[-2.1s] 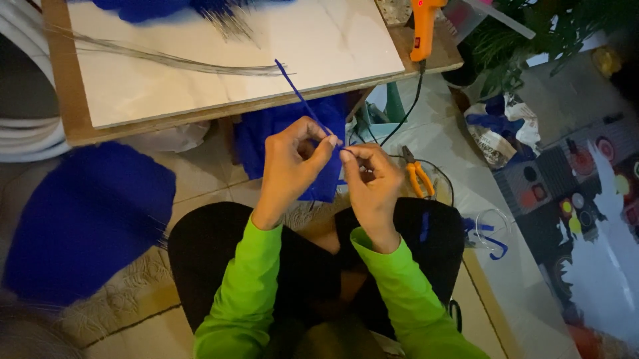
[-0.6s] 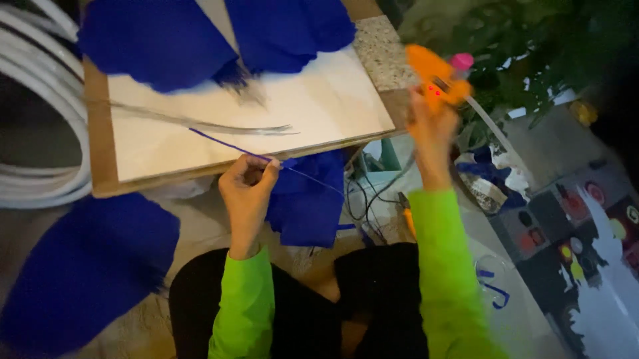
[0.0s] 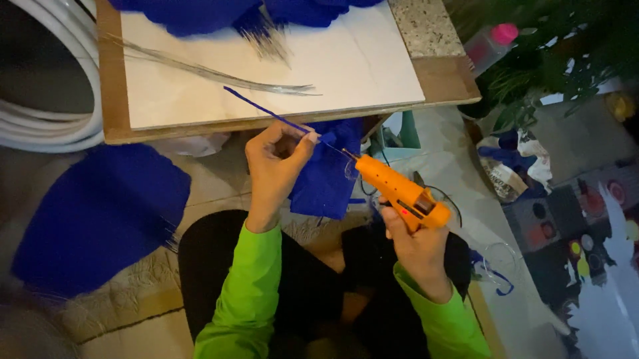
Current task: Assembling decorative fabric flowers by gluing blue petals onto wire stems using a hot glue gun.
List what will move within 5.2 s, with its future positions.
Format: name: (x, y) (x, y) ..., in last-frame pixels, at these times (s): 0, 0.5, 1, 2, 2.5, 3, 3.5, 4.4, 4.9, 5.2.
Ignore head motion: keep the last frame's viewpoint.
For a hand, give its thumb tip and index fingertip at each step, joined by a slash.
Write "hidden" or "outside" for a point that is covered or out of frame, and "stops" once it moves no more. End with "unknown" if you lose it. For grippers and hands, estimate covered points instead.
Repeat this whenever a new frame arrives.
blue-wrapped wire stem: (291, 124) (301, 133) (303, 134) (302, 133) (302, 132) (296, 129) (286, 127) (299, 125) (314, 123) (309, 130)
orange hot glue gun: (404, 195) (394, 196) (397, 198) (397, 196) (398, 196) (407, 196) (522, 57) (448, 40) stops
left hand: (316, 135)/(312, 140) (327, 143)/(322, 148) (329, 145)/(325, 148) (329, 142)/(325, 149) (329, 141)/(325, 147) (323, 138)/(318, 142) (311, 146)/(305, 142) (323, 141)/(318, 146) (333, 148)/(328, 149) (334, 151)/(330, 155)
right hand: (382, 205)/(380, 204) (380, 206)/(386, 213) (383, 209)/(396, 211) (381, 209)/(399, 208) (378, 209)/(398, 204) (403, 201)/(402, 203) (508, 64)/(504, 62) (373, 152)/(360, 133) (348, 153)/(342, 154) (351, 155)/(345, 160)

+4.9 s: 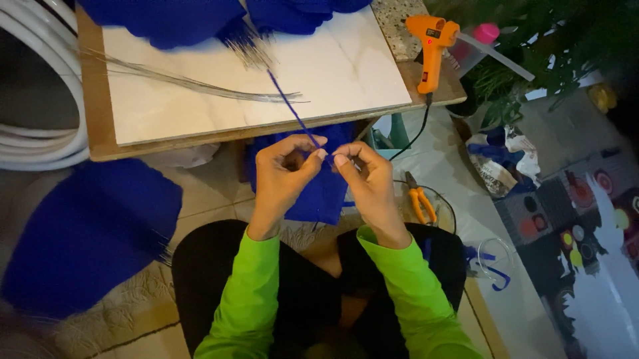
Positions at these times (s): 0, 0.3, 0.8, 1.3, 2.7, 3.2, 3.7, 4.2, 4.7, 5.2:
blue-wrapped wire stem: (304, 128) (299, 135) (302, 133) (303, 137) (317, 138) (312, 135) (335, 131) (322, 148) (311, 154) (307, 147)
left hand: (323, 151)/(318, 153) (325, 154)/(321, 159) (327, 159)/(317, 160) (331, 158)/(319, 159) (333, 146)/(325, 159) (332, 148)/(327, 159) (345, 158)/(339, 155) (343, 154)/(342, 151) (338, 148)/(331, 159) (325, 144)/(319, 149)
right hand: (339, 156)/(333, 157) (341, 158)/(336, 163) (343, 161)/(337, 167) (340, 164)/(337, 171) (342, 170)/(338, 163) (335, 154)/(337, 167) (345, 166)/(347, 168) (356, 152)/(348, 160) (352, 148)/(346, 155) (376, 161)/(380, 153)

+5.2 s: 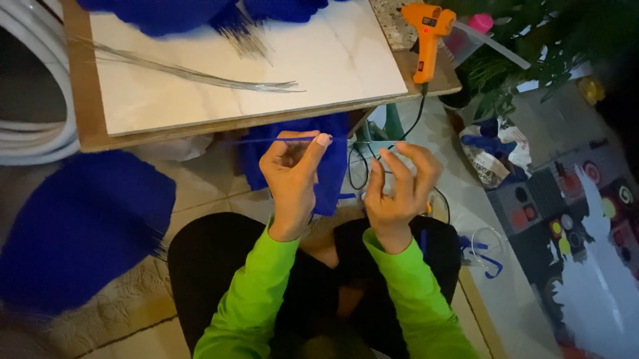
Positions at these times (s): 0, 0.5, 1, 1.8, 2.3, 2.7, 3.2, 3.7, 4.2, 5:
blue-wrapped wire stem: (305, 139) (314, 127) (304, 132) (314, 126) (317, 128) (318, 127) (320, 126) (325, 129) (284, 121) (261, 121)
left hand: (323, 136)/(316, 141) (328, 138)/(330, 137) (317, 136)/(319, 134) (338, 150)/(336, 154) (337, 151)/(335, 160) (339, 153)/(338, 162) (341, 151)/(338, 160) (343, 157)/(343, 158) (309, 138)/(308, 139) (285, 129)/(282, 124)
right hand: (375, 153)/(379, 145) (374, 153)/(372, 157) (364, 166)/(360, 169) (358, 168)/(353, 157) (354, 166)/(351, 170) (357, 164)/(352, 169) (363, 164)/(354, 162) (357, 162)/(355, 169) (475, 112)/(458, 120) (445, 54)/(460, 42)

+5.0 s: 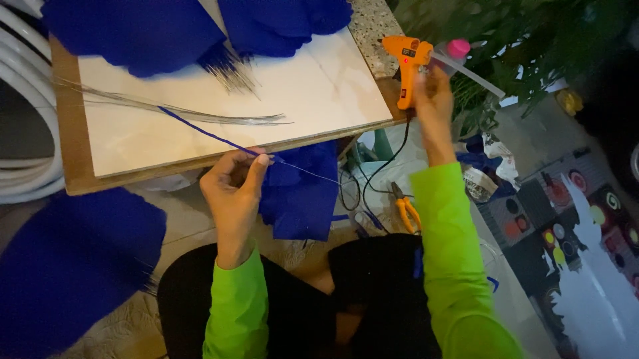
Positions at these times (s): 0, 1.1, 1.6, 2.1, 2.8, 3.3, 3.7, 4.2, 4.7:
blue-wrapped wire stem: (245, 150) (259, 151) (268, 152) (270, 152) (270, 152) (272, 152) (271, 150) (267, 147) (264, 147)
orange hot glue gun: (408, 61) (365, 210) (357, 211) (359, 210) (361, 210) (360, 210) (362, 210) (366, 214) (430, 145)
left hand: (268, 156)/(265, 151) (285, 163)/(283, 167) (294, 164)/(293, 172) (298, 163)/(294, 173) (298, 165)/(295, 171) (296, 165)/(296, 170) (297, 166)/(294, 173) (295, 163)/(293, 169) (292, 162)/(287, 169)
right hand: (416, 78)/(429, 67) (354, 221)/(355, 223) (351, 220)/(354, 228) (355, 221)/(363, 230) (355, 225)/(370, 223) (353, 228)/(370, 220) (355, 227)/(371, 220) (358, 220)/(357, 233) (438, 163)/(417, 154)

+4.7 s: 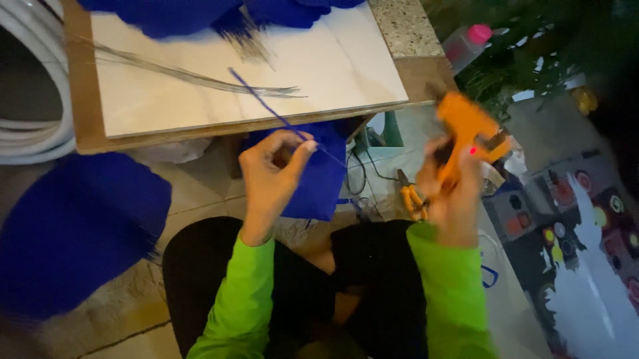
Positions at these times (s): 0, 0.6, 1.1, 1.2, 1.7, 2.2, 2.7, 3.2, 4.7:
blue-wrapped wire stem: (285, 123) (286, 123) (288, 124) (293, 125) (307, 129) (307, 130) (308, 130) (299, 132) (305, 172)
orange hot glue gun: (469, 132) (433, 31) (432, 36) stops
left hand: (313, 141)/(307, 148) (315, 144)/(310, 145) (318, 142)/(313, 150) (323, 141)/(320, 152) (331, 151)/(326, 160) (332, 153)/(329, 160) (333, 153)/(326, 158) (330, 145)/(326, 154) (342, 157)/(338, 160)
right hand: (468, 153)/(444, 143) (423, 46)/(426, 47) (399, 116)/(388, 114) (374, 137)/(362, 132) (347, 156)/(341, 155) (344, 158)/(343, 166) (352, 154)/(347, 163) (367, 161)/(338, 152) (348, 162)/(346, 167)

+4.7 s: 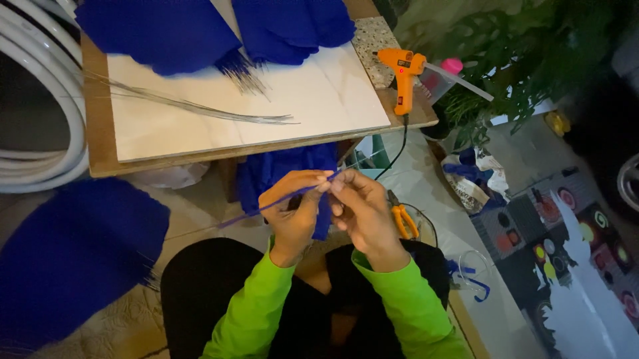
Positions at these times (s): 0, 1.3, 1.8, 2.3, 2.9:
blue-wrapped wire stem: (298, 192) (300, 158) (313, 162) (324, 159) hidden
left hand: (329, 177)/(326, 180) (337, 179)/(329, 180) (339, 189)/(336, 192) (333, 189)/(330, 194) (261, 222)/(246, 205)
right hand: (336, 183)/(335, 188) (364, 184)/(360, 187) (351, 205)/(350, 210) (344, 215)/(344, 218) (361, 208)/(355, 213)

